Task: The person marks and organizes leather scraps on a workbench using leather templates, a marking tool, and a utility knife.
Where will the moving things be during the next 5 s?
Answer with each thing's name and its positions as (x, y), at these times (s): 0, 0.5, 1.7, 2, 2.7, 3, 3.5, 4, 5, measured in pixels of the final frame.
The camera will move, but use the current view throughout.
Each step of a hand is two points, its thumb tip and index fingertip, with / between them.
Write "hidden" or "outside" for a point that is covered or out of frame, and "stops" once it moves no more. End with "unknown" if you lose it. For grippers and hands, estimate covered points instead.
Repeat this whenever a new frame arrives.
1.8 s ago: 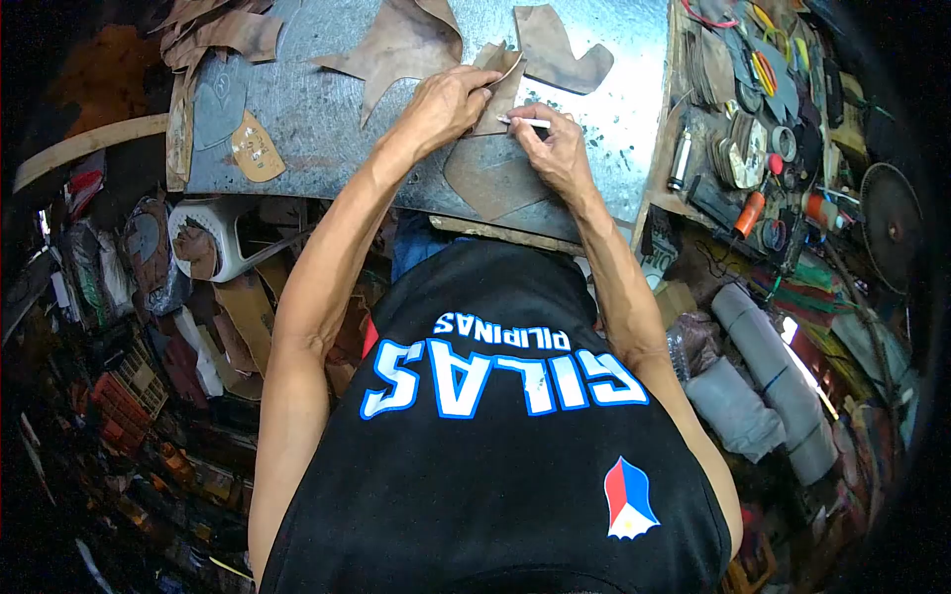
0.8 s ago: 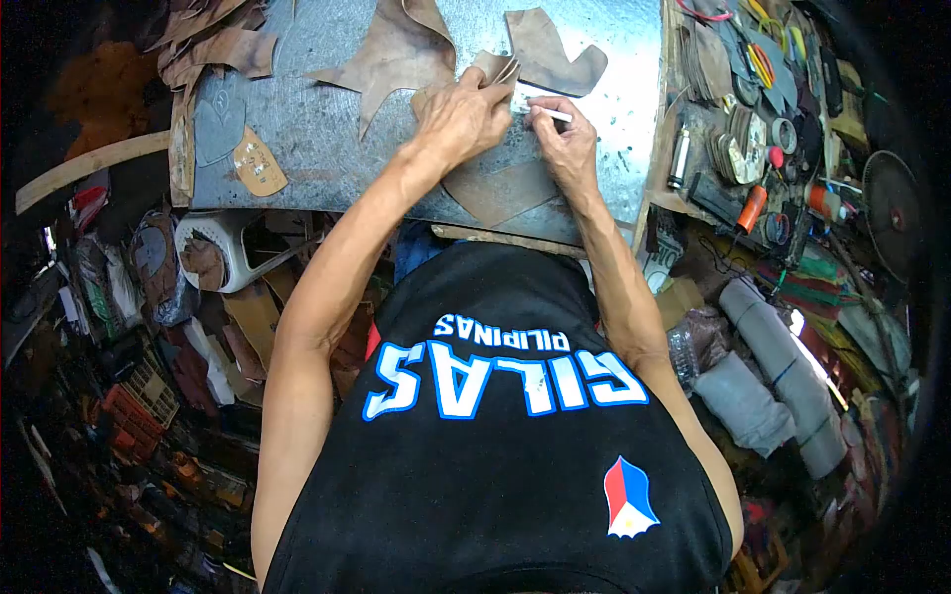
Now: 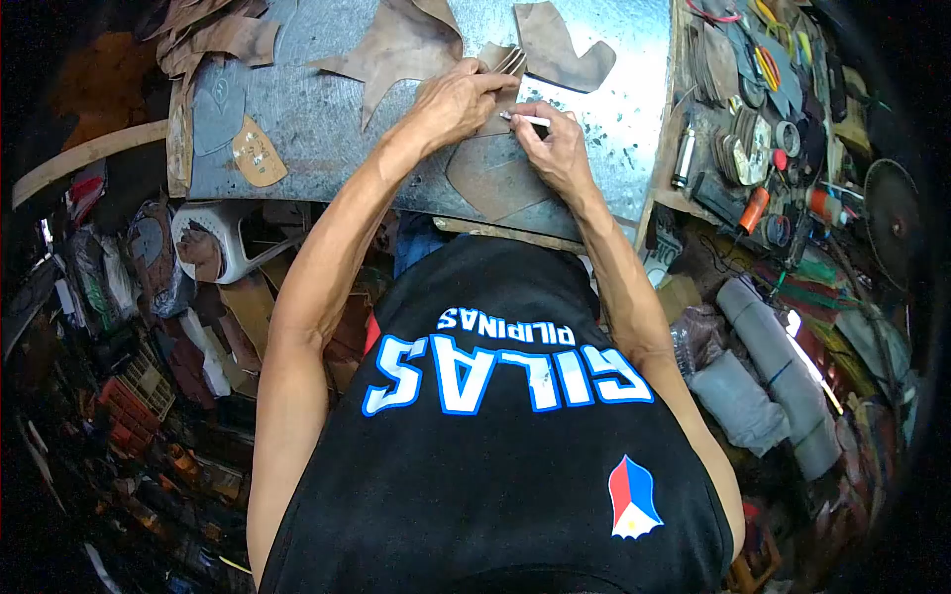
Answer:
white marking pen: (530, 120) (573, 107) (638, 108) (669, 127) (677, 130) (665, 133) (539, 173) (392, 159) (547, 130)
stack of small curved leather pieces: (498, 83) (498, 76) (484, 106) (484, 106) (484, 106) (484, 106) (484, 106) (484, 106) (495, 99)
stack of larger V-shaped leather pieces: (559, 52) (559, 52) (579, 68) (612, 59) (599, 49) (603, 50) (302, 19) (193, 175) (168, 170)
left hand: (489, 95)/(510, 78) (503, 108)/(514, 81) (556, 62)/(581, 50) (606, 47)/(609, 46) (583, 40)/(589, 36) (591, 34)/(593, 37) (276, 12)/outside (178, 183)/(175, 168) (160, 179)/(156, 165)
right hand: (521, 121)/(518, 114) (557, 99)/(545, 96) (632, 100)/(629, 92) (659, 114)/(655, 104) (669, 113)/(661, 104) (648, 117)/(633, 120) (533, 168)/(522, 146) (402, 158)/(393, 137) (520, 118)/(529, 113)

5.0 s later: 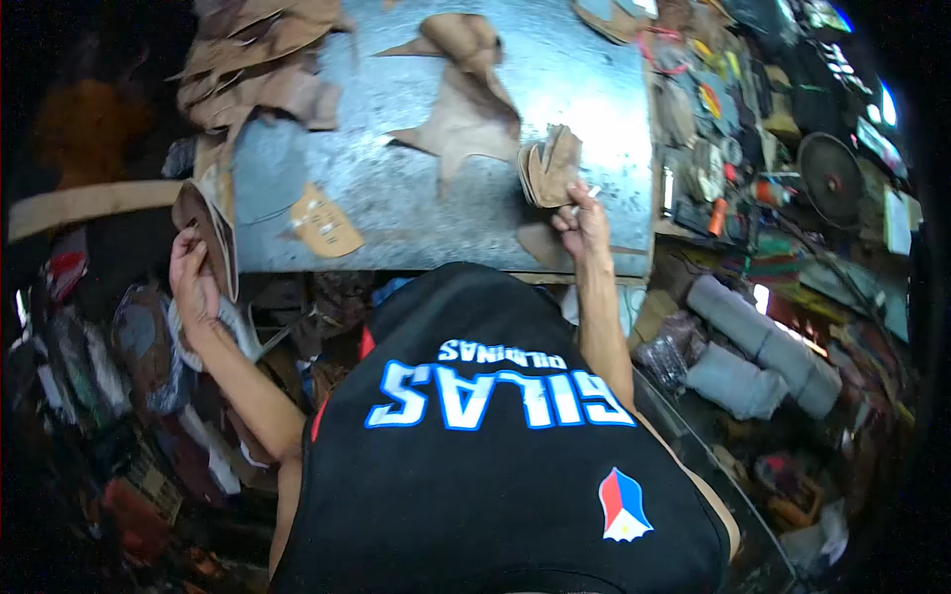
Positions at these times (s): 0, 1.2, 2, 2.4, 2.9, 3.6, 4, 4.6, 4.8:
white marking pen: (591, 193) (667, 107) (628, 203) (627, 198) (614, 205) (627, 213) hidden hidden hidden
stack of small curved leather pieces: (550, 171) (627, 102) stops
stack of larger V-shaped leather pieces: (208, 238) (519, 200) (594, 190) (601, 179) (587, 190) (573, 188) (560, 185) (578, 141) (598, 140)
left hand: (199, 247)/(192, 230) (511, 193)/(517, 189) (573, 189)/(584, 166) (585, 182)/(586, 173) (577, 181)/(581, 174) (554, 150)/(552, 136) (537, 139)/(543, 128) (352, 153)/(334, 141) (247, 205)/(207, 199)
right hand: (571, 185)/(575, 181) (660, 102)/(657, 104) (617, 194)/(612, 171) (619, 187)/(625, 156) (610, 197)/(604, 174) (615, 199)/(602, 190) (593, 193)/(593, 196) (614, 169)/(612, 164) (621, 167)/(622, 171)

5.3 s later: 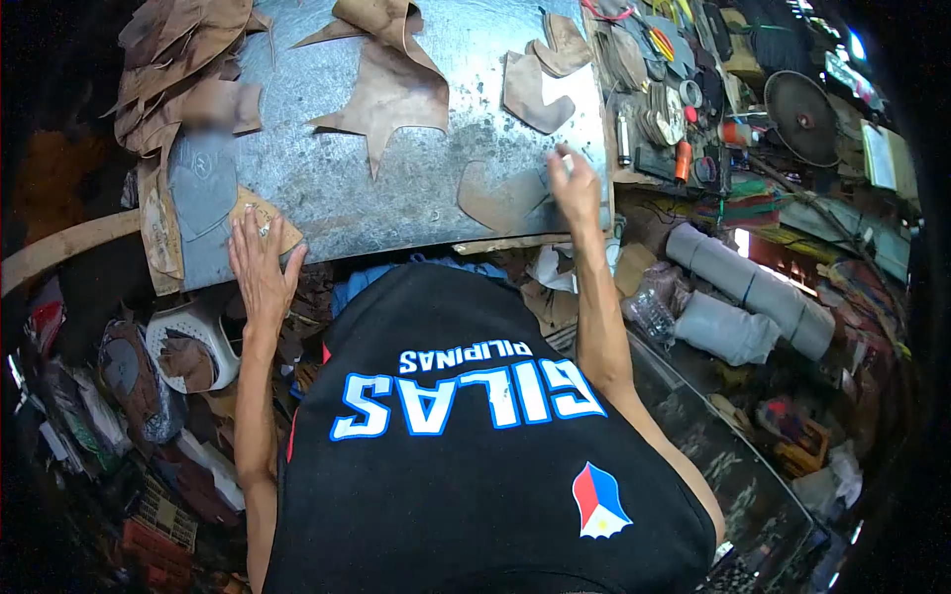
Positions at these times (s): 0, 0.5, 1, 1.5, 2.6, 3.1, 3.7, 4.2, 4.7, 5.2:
white marking pen: (568, 162) (497, 240) (559, 227) (585, 196) (395, 140) (401, 224) (445, 281) (473, 182) (456, 168) (461, 202)
large irregular brown leather scrap: (389, 82) (389, 82) (389, 82) (389, 82) (241, 87) (334, 129) (291, 155) (348, 160) (397, 87) (389, 118)
gray V-shaped template: (504, 198) (477, 210) (481, 169) (529, 185) stops
left hand: (298, 248)/(276, 215) (389, 241)/(396, 197) (457, 180)/(461, 171) (373, 33)/(369, 50) (146, 106)/(190, 69) (280, 102)/(288, 93) (196, 120)/(222, 112) unknown
right hand: (552, 155)/(560, 146) (484, 255)/(498, 205) (537, 206)/(561, 186) (566, 188)/(561, 182) (395, 135)/(393, 100) (411, 203)/(408, 176) (436, 259)/(420, 235) (439, 173)/(451, 190) (438, 169)/(438, 155) (453, 205)/(448, 200)

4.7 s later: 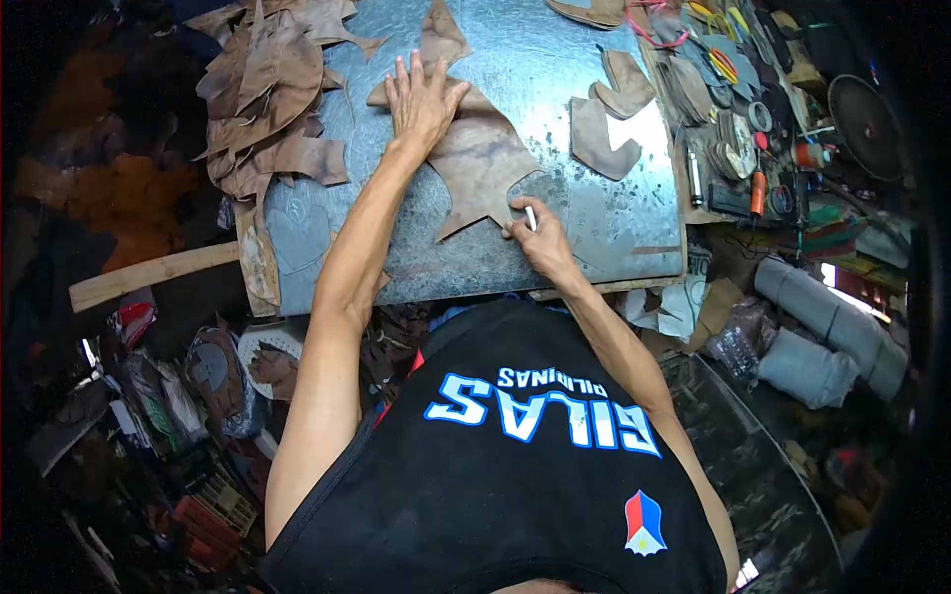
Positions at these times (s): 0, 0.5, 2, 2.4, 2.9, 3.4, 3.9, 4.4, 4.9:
white marking pen: (530, 218) (537, 250) (511, 259) (544, 227) (684, 157) (685, 163) stops
large irregular brown leather scrap: (470, 143) (465, 172) (471, 170) (463, 170) (460, 132) stops
left hand: (467, 87)/(442, 57) (473, 102)/(451, 70) (495, 64)/(466, 39) (489, 53)/(469, 28) (497, 180)/(475, 142) unknown
right hand: (512, 222)/(512, 207) (528, 254)/(523, 249) (504, 264)/(496, 254) (548, 231)/(547, 221) (682, 160)/(687, 161) (695, 144)/(700, 140) (686, 103)/(694, 99) (693, 95)/(693, 96) (624, 155)/(638, 134)

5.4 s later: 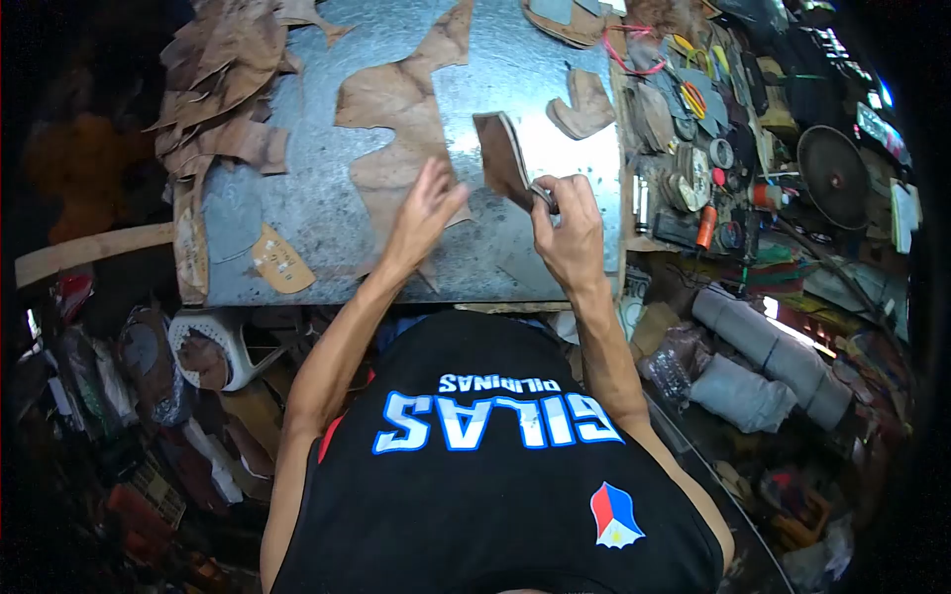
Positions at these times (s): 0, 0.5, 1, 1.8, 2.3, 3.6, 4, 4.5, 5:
stack of small curved leather pieces: (582, 108) (582, 108) (582, 108) (582, 108) (582, 108) (509, 186) (519, 190) (508, 181) (569, 158)
stack of larger V-shaped leather pieces: (508, 160) (447, 203) (460, 205) (503, 223) (506, 141) stops
left hand: (460, 187)/(439, 161) (442, 177)/(446, 171) (430, 163)/(441, 167) (478, 210)/(479, 198) (497, 138)/(487, 114) (503, 130)/(499, 139) (508, 139)/(505, 133) (500, 139)/(489, 140) (548, 116)/(508, 89)
right hand: (543, 201)/(543, 182) (475, 258)/(472, 235) (495, 245)/(489, 218) (534, 232)/(542, 207) (614, 128)/(626, 121) (530, 229)/(554, 186) (530, 223)/(554, 190) (537, 213)/(553, 172) (604, 173)/(603, 150)

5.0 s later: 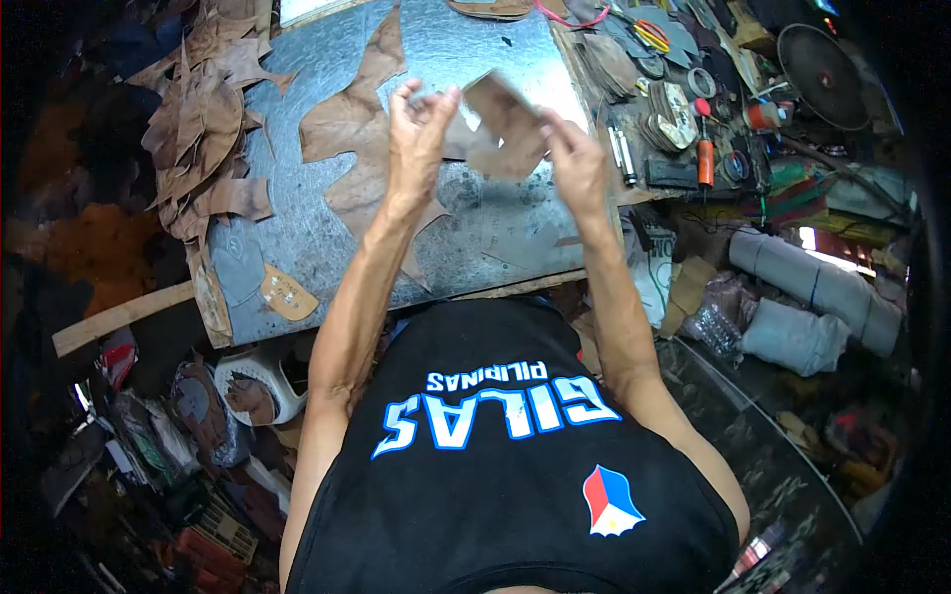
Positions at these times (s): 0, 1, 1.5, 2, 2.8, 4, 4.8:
stack of small curved leather pieces: (508, 128) (551, 102) stops
gray V-shaped template: (519, 241) (519, 241) (534, 246) (533, 250) (409, 216) (400, 222) (397, 223)
left hand: (455, 95)/(425, 84) (344, 231)/(328, 212) (343, 204)/(336, 184) (401, 164)/(387, 137) (388, 266)/(378, 248) (377, 248)/(338, 211) (380, 249)/(360, 219)
right hand: (549, 131)/(541, 108) (521, 289)/(533, 243) (538, 263)/(567, 244) (539, 277)/(566, 255) (441, 208)/(439, 189) (442, 224)/(437, 190) (495, 178)/(491, 159)

